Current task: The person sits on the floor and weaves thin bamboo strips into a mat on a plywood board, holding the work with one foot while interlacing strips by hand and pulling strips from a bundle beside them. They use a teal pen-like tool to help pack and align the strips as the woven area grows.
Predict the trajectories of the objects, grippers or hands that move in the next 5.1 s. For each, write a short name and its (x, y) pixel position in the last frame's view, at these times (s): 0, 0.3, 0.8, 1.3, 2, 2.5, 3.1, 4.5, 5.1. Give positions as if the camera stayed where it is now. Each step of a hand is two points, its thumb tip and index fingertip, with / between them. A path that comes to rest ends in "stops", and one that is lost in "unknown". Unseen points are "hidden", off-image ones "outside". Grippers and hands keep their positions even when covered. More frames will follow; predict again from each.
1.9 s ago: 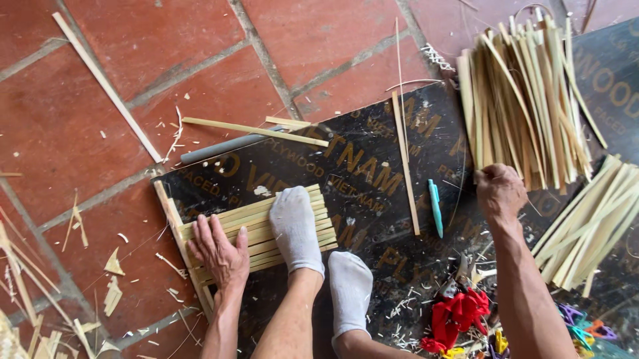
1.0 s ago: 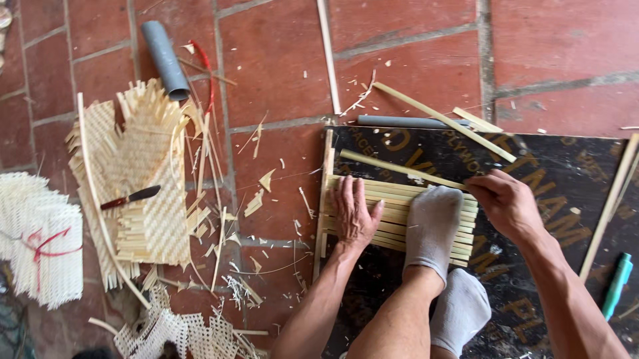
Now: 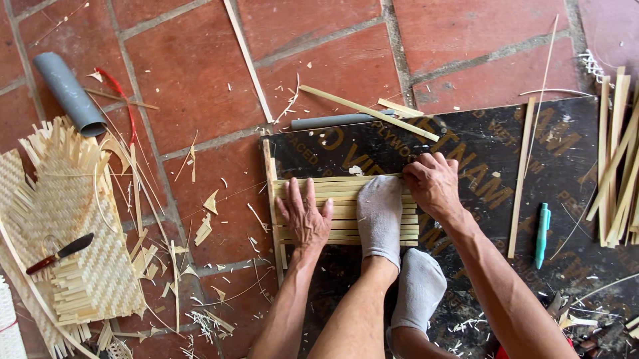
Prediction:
thin bamboo strip: hidden hidden (626, 139) (622, 122) (340, 162) (335, 167) (340, 170) (340, 204) (600, 156)
left hand: (331, 201)/(308, 179) (327, 203)/(307, 181) (322, 202)/(297, 183) (326, 193)/(299, 177) (331, 187)/(299, 173) (332, 188)/(299, 173) (332, 191)/(300, 176) (324, 199)/(296, 185) (326, 200)/(297, 186)
right hand: (406, 176)/(406, 171) (401, 181)/(402, 175) (603, 201)/(609, 204) (588, 192)/(607, 196) (402, 167)/(400, 163) (387, 161)/(386, 159) (405, 166)/(403, 160) (428, 189)/(422, 185) (605, 220)/(622, 220)

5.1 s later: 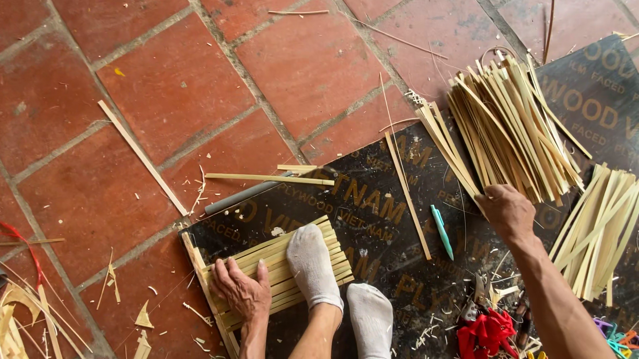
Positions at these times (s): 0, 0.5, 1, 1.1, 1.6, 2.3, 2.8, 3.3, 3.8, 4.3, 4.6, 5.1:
tan bamboo strip: hidden (433, 147) (256, 228) (255, 229) (255, 229) (262, 233) (258, 235) (258, 235) (258, 235) (258, 235) (258, 235) hidden
tan bamboo strip: hidden hidden hidden hidden hidden hidden hidden hidden (451, 148) (452, 152) (458, 157) (267, 213)
left hand: (261, 260)/(229, 256) (262, 258)/(232, 253) (259, 248)/(228, 246) (260, 248)/(229, 246) (265, 249)/(231, 244) (268, 262)/(237, 246) (267, 263)/(233, 248) (263, 272)/(232, 257) (268, 248)/(236, 242) (270, 243)/(237, 237) (271, 249)/(239, 241) (271, 242)/(236, 235)
right hand: (476, 195)/(487, 191) (470, 194)/(471, 194) (305, 208)/(300, 206) (304, 205)/(300, 204) (305, 206)/(301, 206) (326, 230)/(318, 214) (324, 236)/(315, 217) (338, 233)/(330, 218) (478, 196)/(485, 202) (463, 201)/(475, 203) (489, 202)/(495, 211) (321, 192)/(320, 187)

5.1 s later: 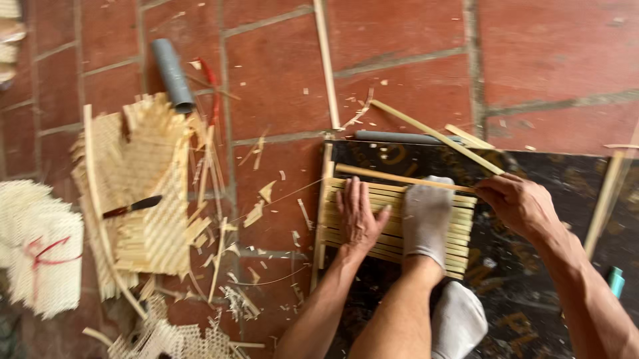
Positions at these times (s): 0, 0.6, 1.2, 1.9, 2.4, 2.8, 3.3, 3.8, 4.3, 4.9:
bamboo straightedge strip: (603, 203) (603, 203) (603, 203) (603, 203) (603, 203) (603, 203) (603, 203) (616, 254) (587, 256) (458, 255)
yellow-green bamboo strip: (436, 136) (436, 136) (436, 136) (437, 131) (396, 173) (396, 174) (398, 186) (393, 198) stops
tan bamboo strip: (404, 178) (394, 177) (389, 193) (391, 188) (391, 188) (391, 188) (391, 188) hidden hidden hidden
left hand: (389, 206)/(363, 182) (392, 210)/(365, 181) (387, 213)/(360, 184) (382, 200)/(358, 180) (385, 199)/(359, 178) (384, 198)/(359, 176) (379, 204)/(358, 178) (399, 207)/(387, 185) (437, 216)/(443, 199) (430, 225)/(438, 198)
right hand: (481, 191)/(480, 185) (455, 175)/(457, 175) (464, 199)/(468, 196) (483, 175)/(481, 165) (462, 170)/(458, 169) (462, 171)/(457, 172) (459, 195)/(460, 190) (570, 297)/(590, 304) (532, 309)/(534, 307) (413, 310)/(424, 312)

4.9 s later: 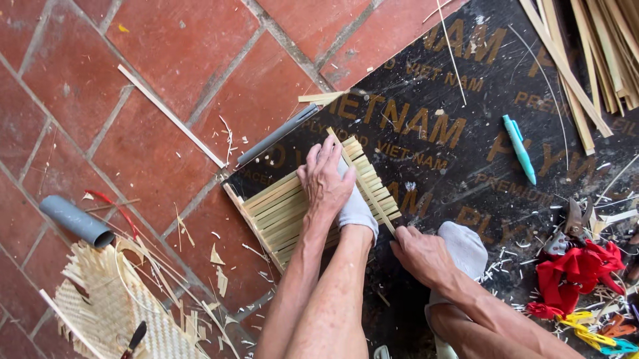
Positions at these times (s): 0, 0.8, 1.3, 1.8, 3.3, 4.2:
left hand: (348, 169)/(338, 142) (357, 189)/(330, 141) (359, 192)/(330, 141) (359, 191)/(331, 142) (363, 191)/(333, 141) (368, 192)/(335, 138)

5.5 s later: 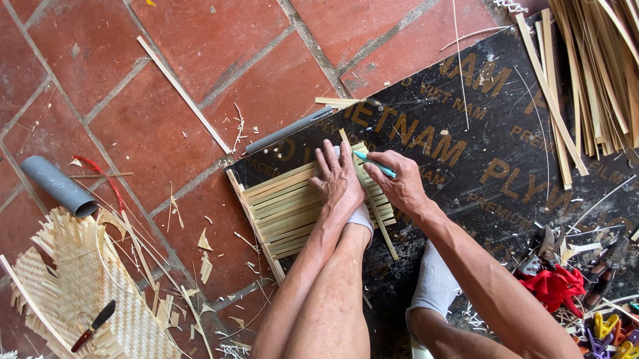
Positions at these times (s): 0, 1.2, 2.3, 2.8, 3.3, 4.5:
teal pen: (375, 165) (367, 133) (391, 220) (476, 170) (515, 143) (494, 168)
bamboo straightedge strip: (369, 194) (369, 193) (369, 191) (447, 132) (479, 123) (479, 123)
left hand: (357, 183)/(343, 141) (359, 184)/(345, 143) (359, 177)/(331, 143) (328, 265)/(315, 246) (329, 264)/(316, 247) (331, 256)/(316, 238)
right hand: (367, 168)/(369, 156) (357, 128)/(366, 132) (392, 221)/(401, 215) (471, 177)/(482, 171) (497, 149)/(522, 132) (364, 199)/(356, 165)

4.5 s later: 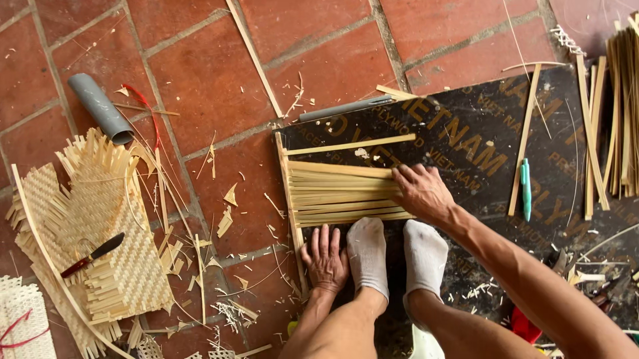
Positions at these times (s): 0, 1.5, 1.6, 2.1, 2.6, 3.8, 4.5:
bunch of bamboo strips: (354, 191) outside outside outside outside hidden hidden
left hand: (344, 248)/(336, 228) (323, 254)/(316, 233) (324, 254)/(316, 233) (325, 255)/(317, 236) (332, 252)/(324, 233) (344, 239)/(331, 219) (341, 243)/(330, 223)
right hand: (393, 201)/(393, 167) outside outside (487, 248)/(492, 230) (555, 197)/(551, 192) (410, 199)/(406, 195) (410, 210)/(410, 206)

